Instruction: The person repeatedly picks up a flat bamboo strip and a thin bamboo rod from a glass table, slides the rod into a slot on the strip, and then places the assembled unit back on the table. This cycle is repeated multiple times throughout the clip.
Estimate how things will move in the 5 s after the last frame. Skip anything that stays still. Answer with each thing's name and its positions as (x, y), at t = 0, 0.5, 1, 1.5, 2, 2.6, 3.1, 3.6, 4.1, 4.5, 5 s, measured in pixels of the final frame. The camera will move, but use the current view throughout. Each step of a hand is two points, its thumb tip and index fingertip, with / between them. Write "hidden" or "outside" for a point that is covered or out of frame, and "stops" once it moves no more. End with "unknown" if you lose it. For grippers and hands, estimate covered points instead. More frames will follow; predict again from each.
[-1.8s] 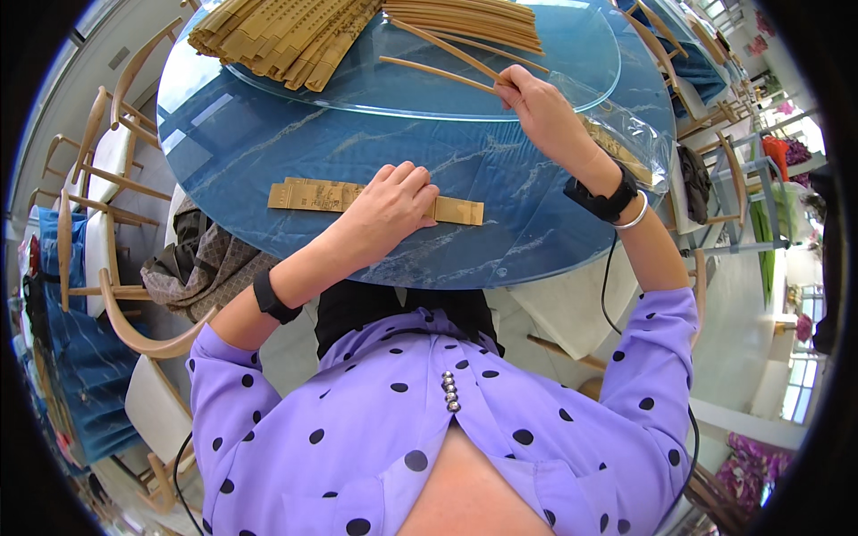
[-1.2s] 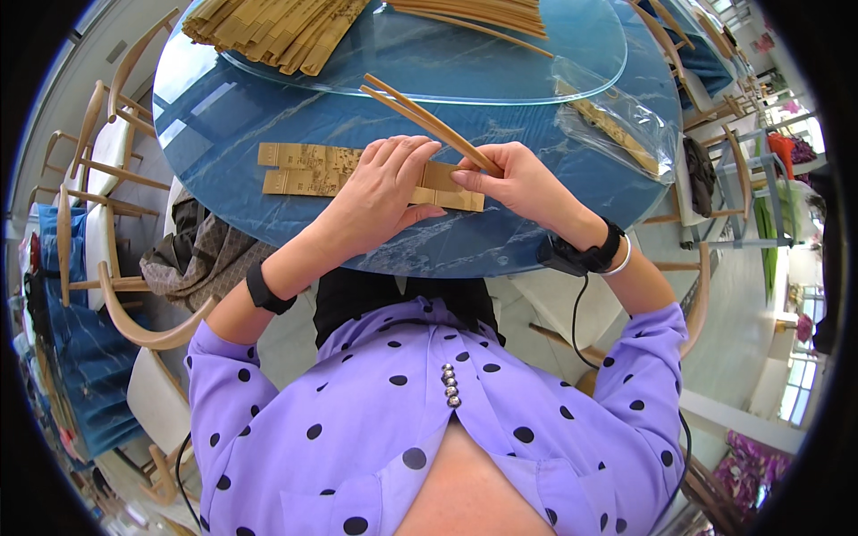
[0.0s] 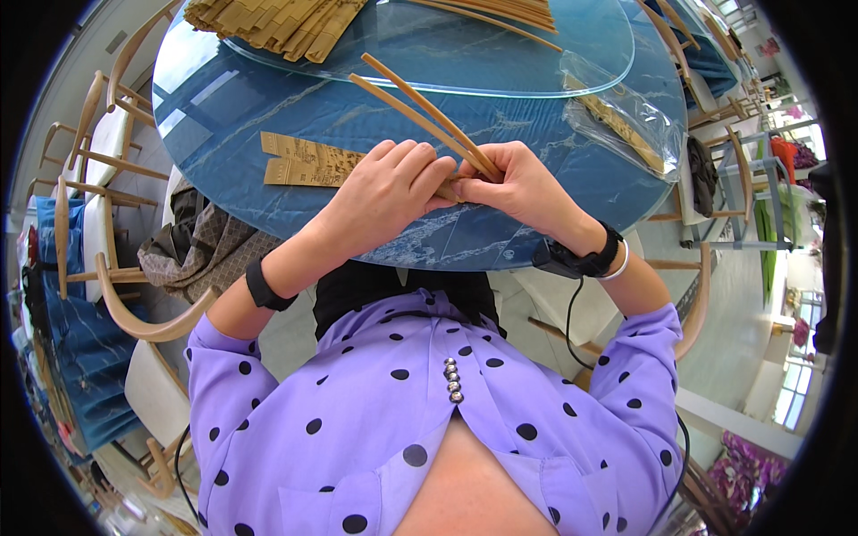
pair of wooden chopsticks: (446, 131) (508, 149) (526, 161) (519, 165) (503, 164) (504, 131) (507, 143) (494, 152) (447, 182) (460, 175) (462, 174)
printed tan paper chopstick sleeve: (365, 165) (334, 160) (330, 160) (333, 149) (336, 123) (358, 59) (357, 63) (349, 90) (267, 136) (299, 125) (303, 116)
left hand: (448, 203)/(449, 167) (419, 177)/(415, 142) (418, 175)/(413, 136) (415, 174)/(415, 141) (369, 161)/(344, 119) (394, 70)/(414, 104) (404, 79)/(423, 113) (383, 100)/(409, 129) (303, 146)/(340, 161) (331, 131)/(368, 141) (342, 130)/(387, 130)
right hand: (458, 186)/(461, 192) (534, 166)/(545, 147) (543, 176)/(556, 150) (534, 181)/(544, 155) (514, 183)/(523, 159) (521, 163)/(529, 133) (517, 165)/(527, 135) (495, 171)/(502, 135) (515, 217)/(511, 179) (521, 212)/(527, 181) (523, 221)/(529, 189)

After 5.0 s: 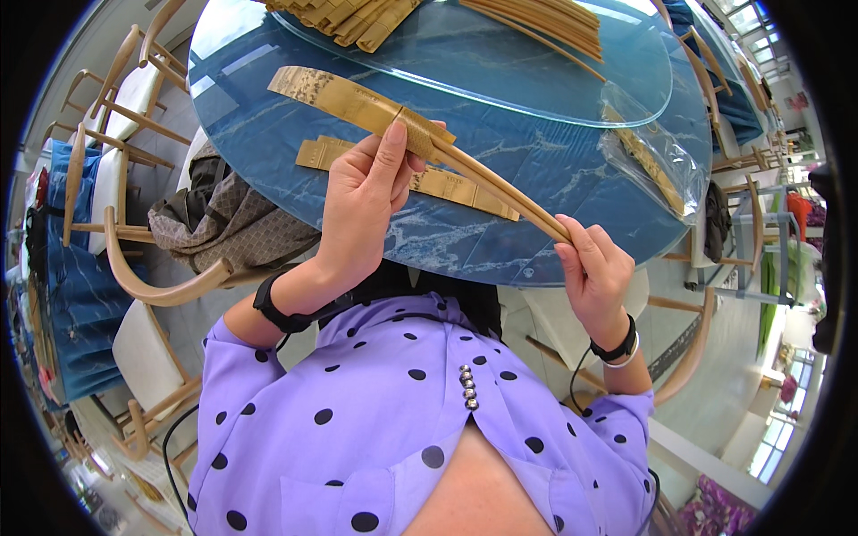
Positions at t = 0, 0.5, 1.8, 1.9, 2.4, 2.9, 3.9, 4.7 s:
pair of wooden chopsticks: (499, 188) (496, 185) (513, 206) (514, 204) (514, 207) (490, 188) (495, 191) (522, 212)
printed tan paper chopstick sleeve: (354, 102) (359, 108) (372, 125) (376, 122) (372, 115) (338, 109) (356, 108) (374, 111)
left hand: (394, 124)/(437, 132) (402, 126)/(441, 134) (413, 137)/(455, 148) (410, 133)/(453, 145) (413, 134)/(455, 146) (380, 121)/(412, 121) (410, 131)/(435, 142) (436, 146)/(455, 166)
right hand: (551, 243)/(561, 213) (547, 240)/(555, 209) (542, 245)/(554, 223) (541, 245)/(553, 221) (530, 243)/(545, 215) (543, 243)/(554, 221) (545, 239)/(550, 218) (551, 239)/(546, 244)

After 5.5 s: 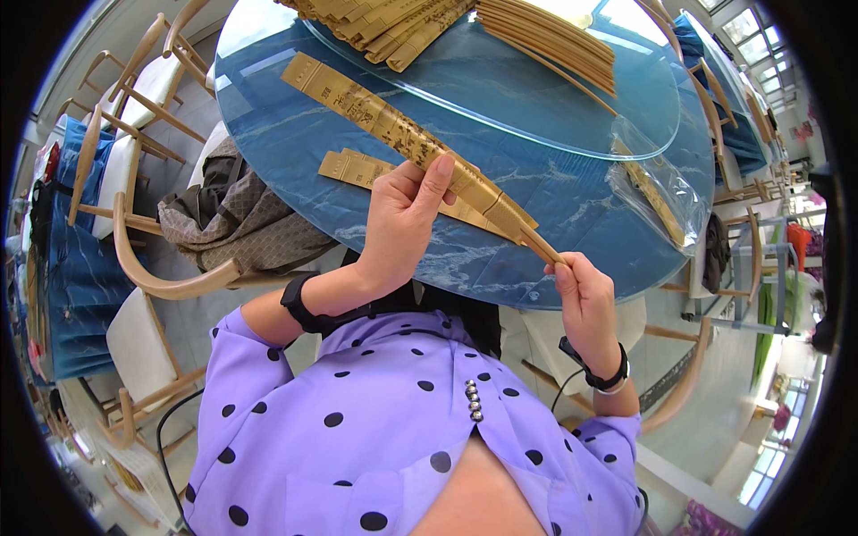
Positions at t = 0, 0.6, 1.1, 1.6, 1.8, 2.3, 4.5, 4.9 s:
pair of wooden chopsticks: (539, 245) (544, 255) (546, 255) (548, 263) (536, 259) (530, 253) hidden hidden
printed tan paper chopstick sleeve: (414, 141) (423, 152) (424, 151) (438, 158) (436, 151) (428, 151) (440, 158) (442, 160)
left hand: (444, 159)/(468, 173) (453, 167)/(483, 184) (445, 160)/(478, 175) (458, 166)/(486, 183) (442, 146)/(471, 169) (422, 134)/(450, 161) (454, 161)/(466, 194) (453, 155)/(463, 191)
right hand: (556, 264)/(550, 268) (555, 263)/(543, 275) (555, 262)/(543, 276) (551, 260)/(538, 275) (534, 268)/(530, 259) (536, 275)/(547, 254) (513, 291)/(518, 279) (518, 294)/(514, 279)

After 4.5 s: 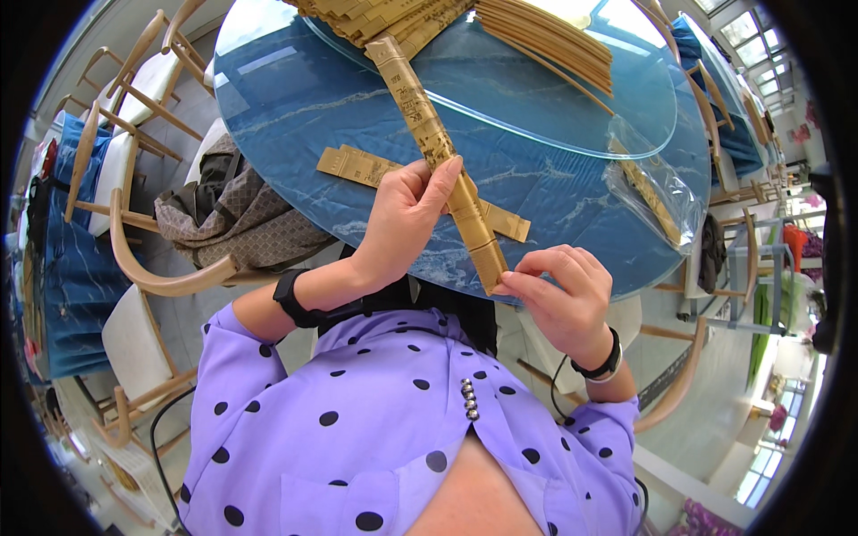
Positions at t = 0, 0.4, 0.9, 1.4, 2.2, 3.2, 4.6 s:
printed tan paper chopstick sleeve: (440, 154) (442, 156) (444, 162) outside outside hidden hidden
pair of wooden chopsticks: hidden hidden hidden hidden hidden (528, 64) (571, 245)
left hand: (453, 157)/(465, 190) (452, 151)/(462, 187) (459, 168)/(459, 207) (442, 19)/(447, 26) outside (448, 233)/(453, 190) (470, 241)/(481, 187)
right hand: (511, 287)/(516, 275) (516, 290)/(513, 275) (509, 292)/(504, 279) (507, 288)/(526, 266) (579, 116)/(587, 109) (556, 87)/(565, 80) (563, 244)/(574, 255)

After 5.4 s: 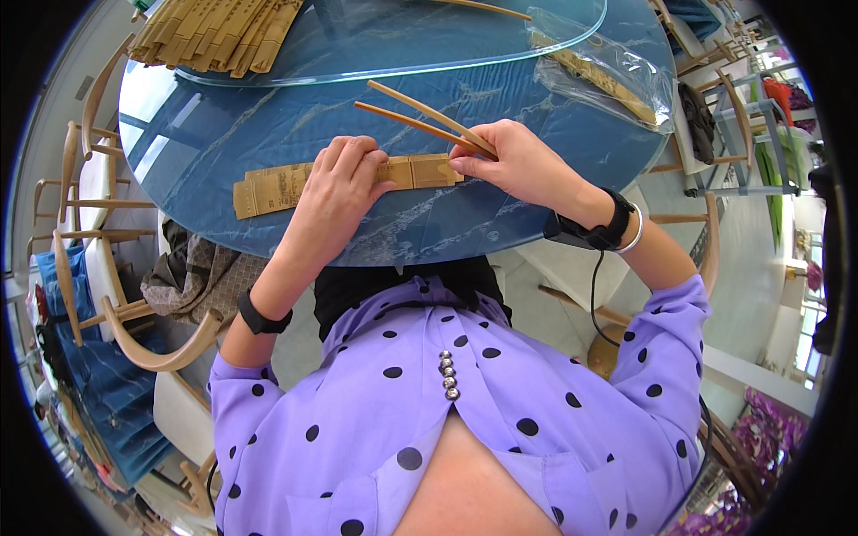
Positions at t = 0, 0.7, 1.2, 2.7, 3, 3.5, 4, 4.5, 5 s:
pair of wooden chopsticks: (459, 135) (466, 134) (453, 148) (525, 173) (527, 172) (511, 177) (482, 184) stops
printed tan paper chopstick sleeve: (349, 178) (345, 182) (347, 183) (322, 177) (324, 177) (323, 156) (298, 156) (299, 151) (319, 153)
left hand: (391, 188)/(383, 156) (435, 219)/(425, 163) (435, 217)/(438, 168) (407, 191)/(400, 147) (406, 192)/(400, 151) (384, 196)/(361, 174) (350, 171)/(376, 183) (363, 163)/(394, 177) (356, 167)/(386, 171)
right hand: (454, 164)/(460, 162) (451, 194)/(441, 181) (448, 199)/(445, 194) (513, 191)/(544, 169) (514, 193)/(547, 173) (488, 194)/(516, 177) (462, 198)/(486, 176) (450, 201)/(475, 183) (453, 200)/(477, 183)

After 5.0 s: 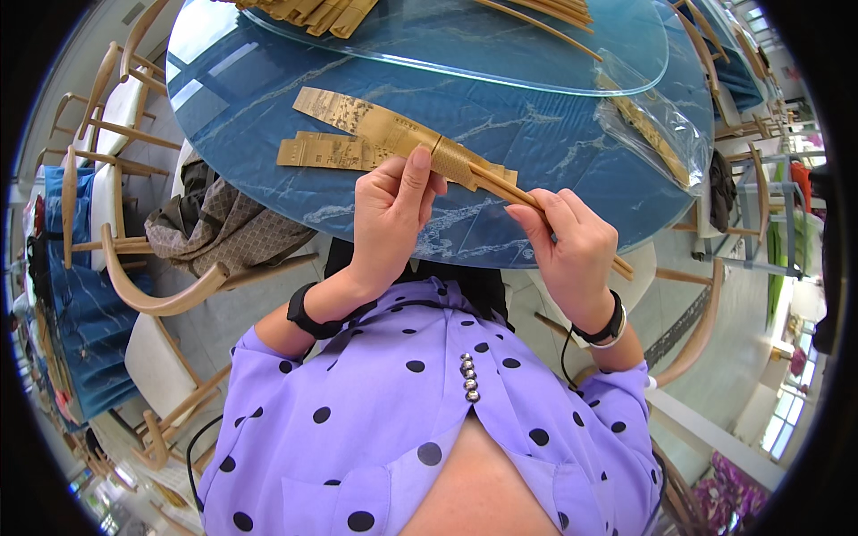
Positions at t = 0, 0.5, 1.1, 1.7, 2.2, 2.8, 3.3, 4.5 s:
pair of wooden chopsticks: (531, 202) (485, 181) (479, 186) (486, 181) (483, 182) (488, 191) (492, 192) (509, 207)
printed tan paper chopstick sleeve: (389, 131) (317, 121) (309, 116) (316, 110) (324, 113) (343, 113) (346, 115) (361, 125)
left hand: (426, 154)/(449, 166) (329, 120)/(350, 146) (315, 120)/(341, 105) (337, 113)/(364, 112) (343, 119)/(377, 118) (365, 123)/(404, 126) (385, 130)/(425, 133) (406, 141)/(448, 153)
right hand: (508, 210)/(532, 200) (548, 234)/(564, 200) (575, 259)/(564, 212) (574, 266)/(588, 221) (570, 241)/(580, 236) (563, 266)/(568, 231) (568, 262)/(570, 232) (563, 259)/(563, 227)

